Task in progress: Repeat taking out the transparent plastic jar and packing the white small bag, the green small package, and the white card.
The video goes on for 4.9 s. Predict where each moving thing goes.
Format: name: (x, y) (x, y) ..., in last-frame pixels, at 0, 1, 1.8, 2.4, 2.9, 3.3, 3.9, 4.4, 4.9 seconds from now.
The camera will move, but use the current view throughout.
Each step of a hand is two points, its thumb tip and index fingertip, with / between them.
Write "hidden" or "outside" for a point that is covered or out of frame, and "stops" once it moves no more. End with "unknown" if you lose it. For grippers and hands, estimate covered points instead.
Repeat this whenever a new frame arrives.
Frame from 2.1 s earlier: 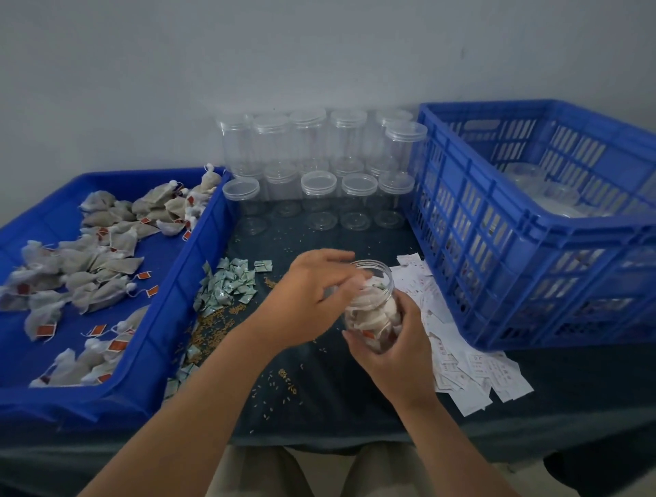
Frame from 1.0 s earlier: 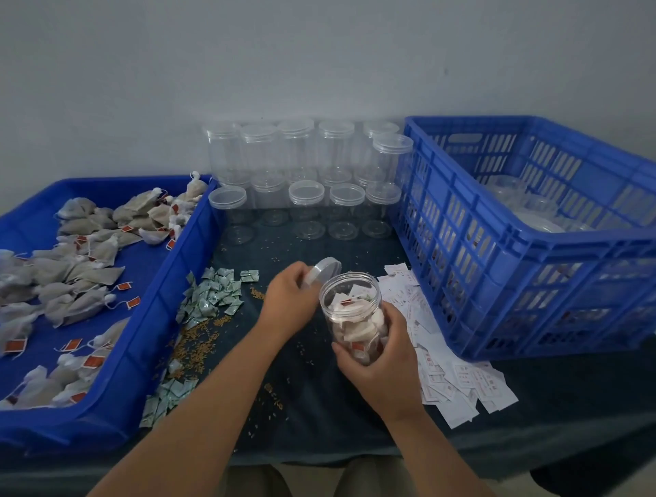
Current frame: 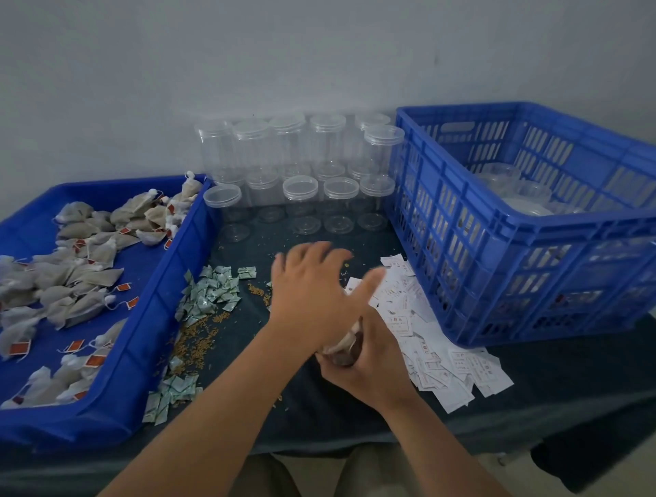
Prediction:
clear plastic lid: hidden (347, 319) (355, 319) (349, 314) (349, 316) (354, 306) (352, 309) (357, 317) (346, 320)
left hand: (379, 272)/(350, 256) (363, 331)/(363, 309) (381, 330)/(374, 302) (366, 330)/(371, 308) (365, 331)/(354, 302) (374, 311)/(331, 291) (382, 311)/(327, 293) (385, 329)/(350, 302) (374, 315)/(366, 311)
right hand: (317, 353)/(339, 307) (315, 359)/(343, 304) (314, 356)/(339, 306) (310, 358)/(337, 302) (310, 362)/(333, 315) (313, 358)/(332, 327) (314, 360)/(332, 319) (316, 359)/(329, 316) (310, 357)/(334, 310)

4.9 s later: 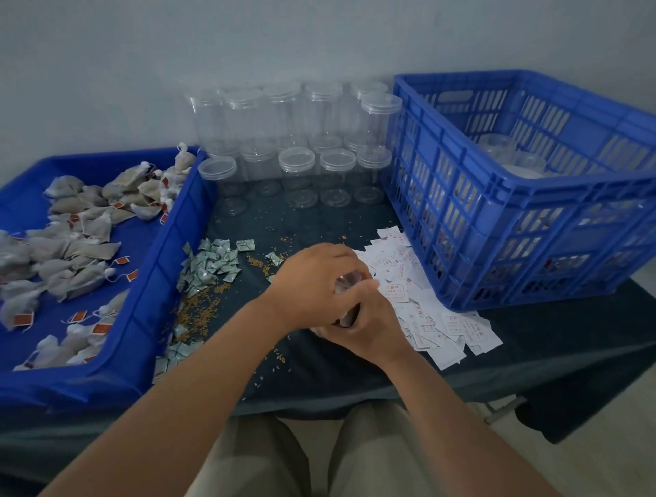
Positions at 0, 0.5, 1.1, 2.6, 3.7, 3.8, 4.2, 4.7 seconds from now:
transparent plastic jar: (346, 310) (330, 289) (555, 68) (579, 168) hidden hidden hidden hidden
clear plastic lid: (346, 284) (332, 265) (603, 10) (576, 167) stops
clear plastic lid: (296, 158) (296, 158) (296, 158) (296, 158) (296, 158) (296, 158) (296, 158) (312, 162)
left hand: (373, 279)/(365, 277) (316, 246)/(324, 250) (497, 86)/(479, 112) (521, 175)/(520, 183) (306, 265)/(300, 282) (301, 274)/(298, 290) (297, 272)/(292, 289) (283, 272)/(290, 279)
right hand: (311, 321)/(333, 278) (315, 298)/(336, 234) (545, 61)/outside outside (322, 230)/(337, 213) (311, 212)/(328, 193) (275, 177)/(302, 142) (291, 176)/(335, 145)

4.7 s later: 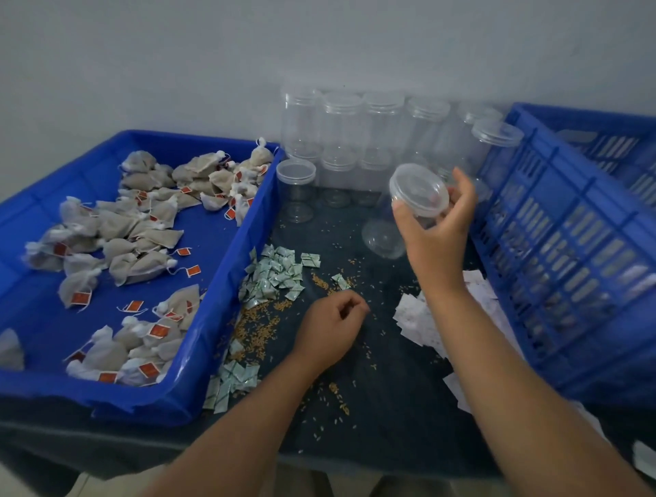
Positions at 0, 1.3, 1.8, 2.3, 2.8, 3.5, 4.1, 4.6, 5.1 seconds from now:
transparent plastic jar: (400, 218) (389, 344) (372, 353) (366, 350) (370, 339) (398, 328) (392, 334) (393, 334) (388, 336)
clear plastic lid: (419, 190) (401, 321) (383, 330) (350, 341) (362, 322) (340, 340) (331, 338) stops
bunch of small white bags: hidden hidden hidden hidden (178, 314) (178, 314) (175, 322) (163, 295) (184, 263)
left hand: (359, 306)/(363, 314) (425, 336)/(407, 307) (411, 375)/(368, 311) (380, 309)/(343, 345) (392, 321)/(357, 309) (345, 310)/(333, 282) (161, 352)/(179, 321) (163, 264)/(160, 288) (186, 204)/(198, 220)
right hand: (397, 204)/(453, 175) (354, 353)/(388, 327) (346, 370)/(384, 319) (344, 359)/(387, 311) (353, 350)/(400, 309) (367, 347)/(420, 306) (364, 360)/(404, 305) (363, 359)/(403, 309) (367, 360)/(403, 311)

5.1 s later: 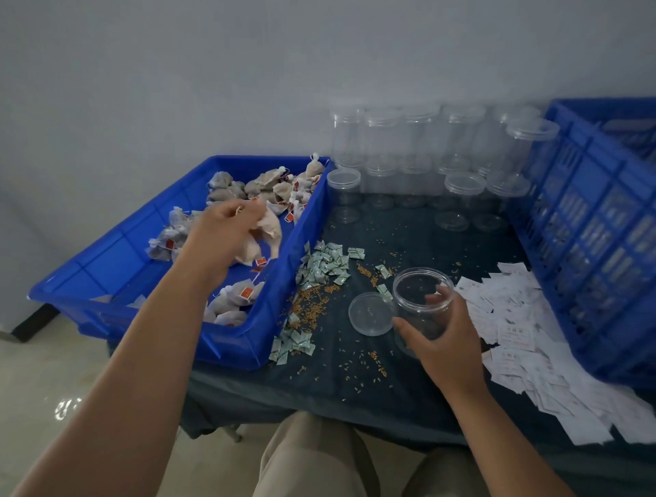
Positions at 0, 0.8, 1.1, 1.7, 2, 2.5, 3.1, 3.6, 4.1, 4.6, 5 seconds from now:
bunch of small white bags: (261, 234) (419, 278) (430, 324) (425, 324) (423, 322) (427, 322) (433, 323) hidden hidden hidden hidden
bunch of small white bags: (240, 295) (240, 295) (243, 295) (249, 295) (249, 288) (264, 234) (430, 275) (431, 306) stops
bunch of small white bags: hidden hidden hidden hidden hidden hidden hidden hidden (237, 311) (247, 276) (232, 268)
left hand: (261, 197)/(268, 210) (421, 246)/(432, 244) (322, 220)/(329, 219) (245, 298)/(245, 304) (251, 287)/(244, 293) (264, 203)/(279, 210) (423, 185)/(421, 239) (318, 180)/(349, 220) (236, 323)/(240, 313) (254, 272)/(242, 280) (241, 235)/(238, 249)

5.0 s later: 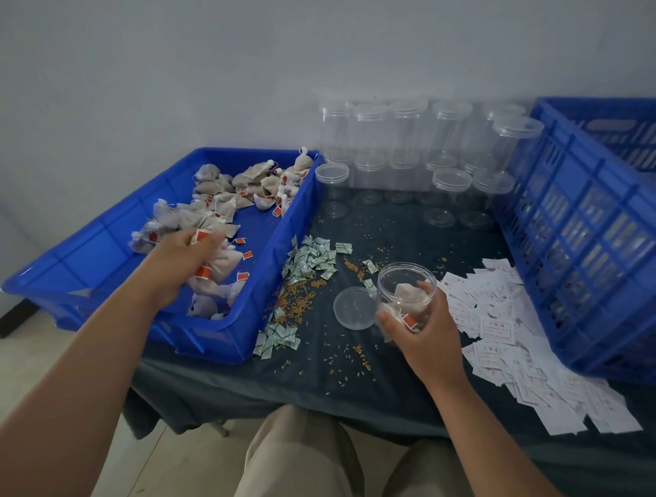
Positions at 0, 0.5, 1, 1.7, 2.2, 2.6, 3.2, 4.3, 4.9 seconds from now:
transparent plastic jar: (405, 300) (401, 301) (407, 299) (405, 302) (407, 301) (410, 308) (404, 300) (414, 306) (459, 321)
bunch of small white bags: (215, 261) (315, 222) (387, 264) (401, 265) (413, 298) (414, 300) (404, 296) (417, 307) (464, 321)
small green packet: hidden hidden hidden hidden hidden hidden (321, 257) (413, 287) (464, 302)
left hand: (225, 228)/(222, 243) (342, 168)/(332, 188) (405, 225)/(403, 236) (416, 175)/(427, 205) (418, 279)/(391, 309) (422, 261)/(415, 283) (332, 260)/(333, 257) (409, 229)/(417, 229) (420, 300)/(421, 301)
right hand: (381, 314)/(414, 282) (379, 314)/(413, 283) (384, 309)/(414, 283) (381, 311)/(415, 285) (379, 316)/(409, 290) (378, 317)/(408, 291) (379, 315)/(414, 285) (387, 325)/(423, 290) (430, 328)/(475, 302)

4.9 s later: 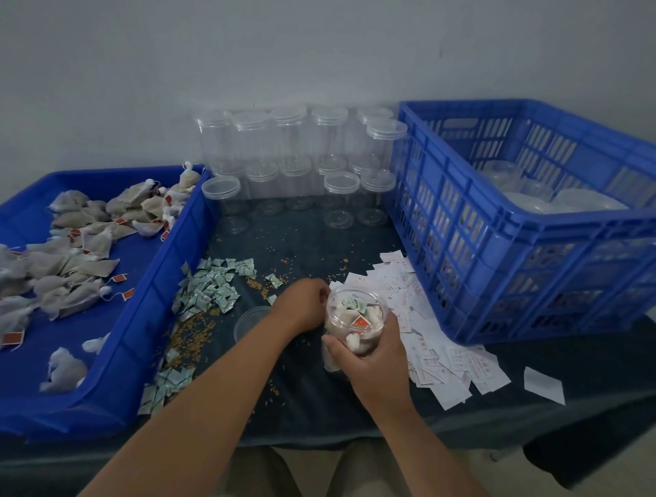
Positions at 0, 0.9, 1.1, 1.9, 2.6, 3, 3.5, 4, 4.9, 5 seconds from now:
transparent plastic jar: (352, 326) (344, 329) (343, 334) (337, 333) (341, 344) (340, 346) (338, 350) (336, 353) hidden hidden
clear plastic lid: (251, 324) (251, 324) (251, 324) (262, 323) (338, 321) (340, 325) (341, 331) (343, 337) hidden hidden
bunch of small white bags: (356, 325) (346, 328) (347, 336) (341, 337) hidden hidden hidden hidden hidden hidden
white printed card: (334, 288) (323, 254) (337, 317) (332, 316) (338, 314) hidden hidden hidden hidden hidden
left hand: (326, 307)/(326, 307) (315, 250)/(314, 254) (340, 308)/(328, 305) (267, 330)/(246, 315) (373, 317)/(349, 281) (373, 314)/(359, 298) (384, 324)/(357, 300) (362, 346)/(379, 320) (377, 310)/(329, 295) (364, 321)/(326, 309)
right hand: (325, 340)/(364, 303) (315, 347)/(354, 308) (315, 349)/(351, 309) (311, 357)/(348, 309) (301, 365)/(335, 317) (315, 358)/(326, 332) (308, 354)/(321, 315) (312, 369)/(319, 332) (308, 366)/(319, 339) (311, 368)/(322, 346)

